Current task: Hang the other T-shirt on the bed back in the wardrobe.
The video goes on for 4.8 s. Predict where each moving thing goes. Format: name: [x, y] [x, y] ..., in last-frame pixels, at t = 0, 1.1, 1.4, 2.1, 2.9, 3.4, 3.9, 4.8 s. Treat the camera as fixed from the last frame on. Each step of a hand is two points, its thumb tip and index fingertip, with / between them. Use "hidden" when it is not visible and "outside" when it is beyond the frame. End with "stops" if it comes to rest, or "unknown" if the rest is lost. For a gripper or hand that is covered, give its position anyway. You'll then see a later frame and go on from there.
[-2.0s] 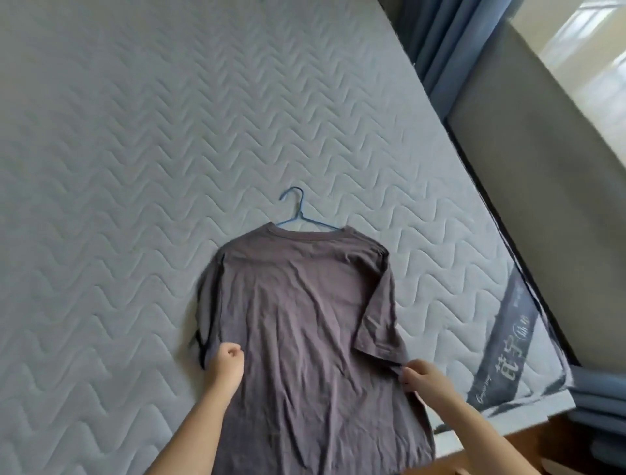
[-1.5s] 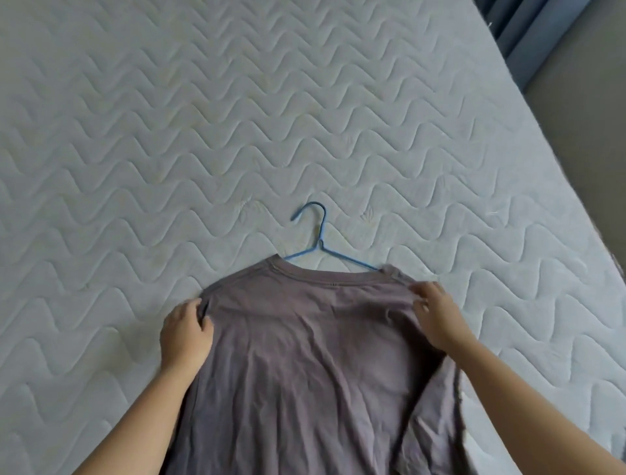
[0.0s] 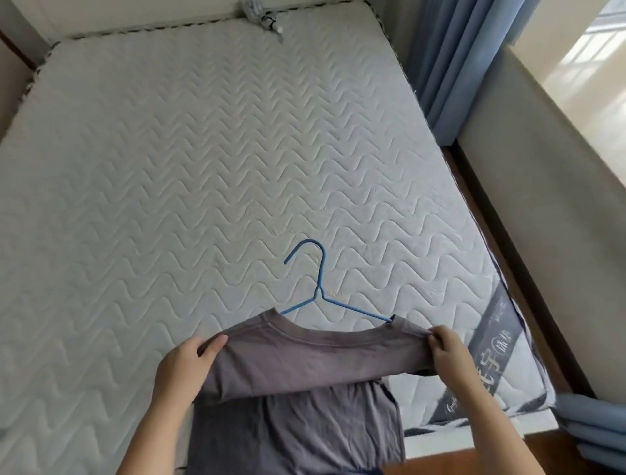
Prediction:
gray-purple T-shirt on blue hanger: [308, 387] outside outside outside outside outside outside outside
left hand: [222, 334]/[205, 360] outside unknown
right hand: [430, 336]/[423, 338] outside outside outside outside outside outside outside

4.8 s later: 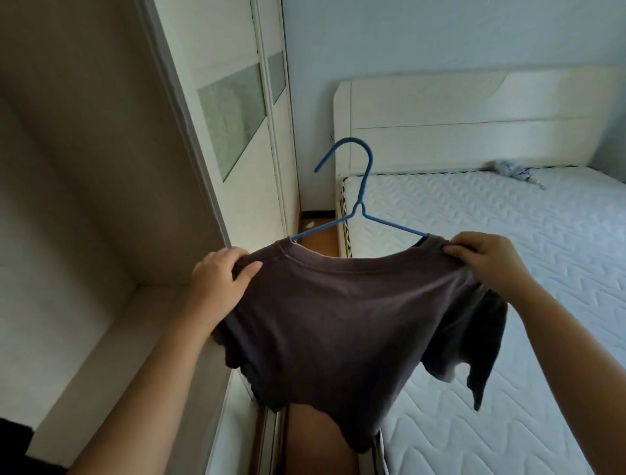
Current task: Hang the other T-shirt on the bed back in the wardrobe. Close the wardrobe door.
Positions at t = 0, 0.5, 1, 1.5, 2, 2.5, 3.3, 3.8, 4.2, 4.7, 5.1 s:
gray-purple T-shirt on blue hanger: [352, 333] [331, 322] [257, 327] [176, 289] [25, 191] outside outside outside outside [25, 131] [25, 131]
white sliding wardrobe door: [235, 137] [235, 137] [235, 137] [235, 137] [235, 137] hidden hidden hidden hidden [227, 93] [228, 100]
left hand: [259, 257]/[248, 255] [249, 246]/[247, 254] [161, 224]/[160, 229] [54, 178]/[46, 173] outside unknown
right hand: [445, 247]/[445, 254] [417, 230]/[415, 235] [342, 243]/[352, 255] [161, 179]/[180, 202] outside/[11, 112] outside outside outside outside [170, 90]/[174, 73] [169, 105]/[195, 106]

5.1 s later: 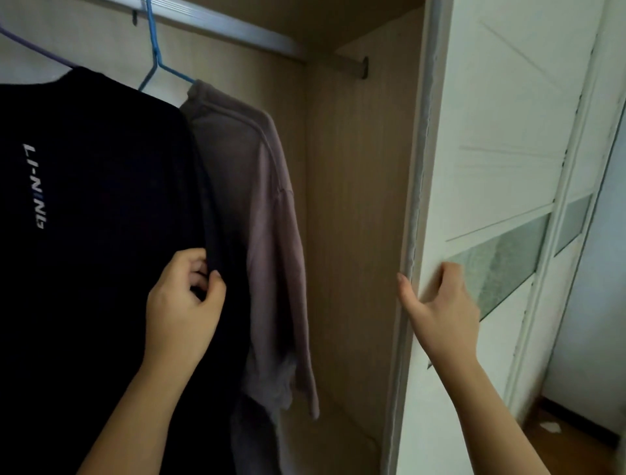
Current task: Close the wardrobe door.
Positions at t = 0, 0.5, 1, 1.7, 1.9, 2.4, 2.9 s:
black Li-Ning T-shirt on purple hanger: [98, 284] [63, 314] [63, 314] hidden hidden hidden hidden
white sliding wardrobe door: [484, 269] [474, 290] [369, 397] hidden hidden hidden hidden
left hand: [216, 271]/[209, 251] [208, 316]/[210, 297] outside/[27, 406] unknown
right hand: [398, 275]/[431, 281] [364, 292]/[404, 298] [168, 394]/[264, 370] unknown

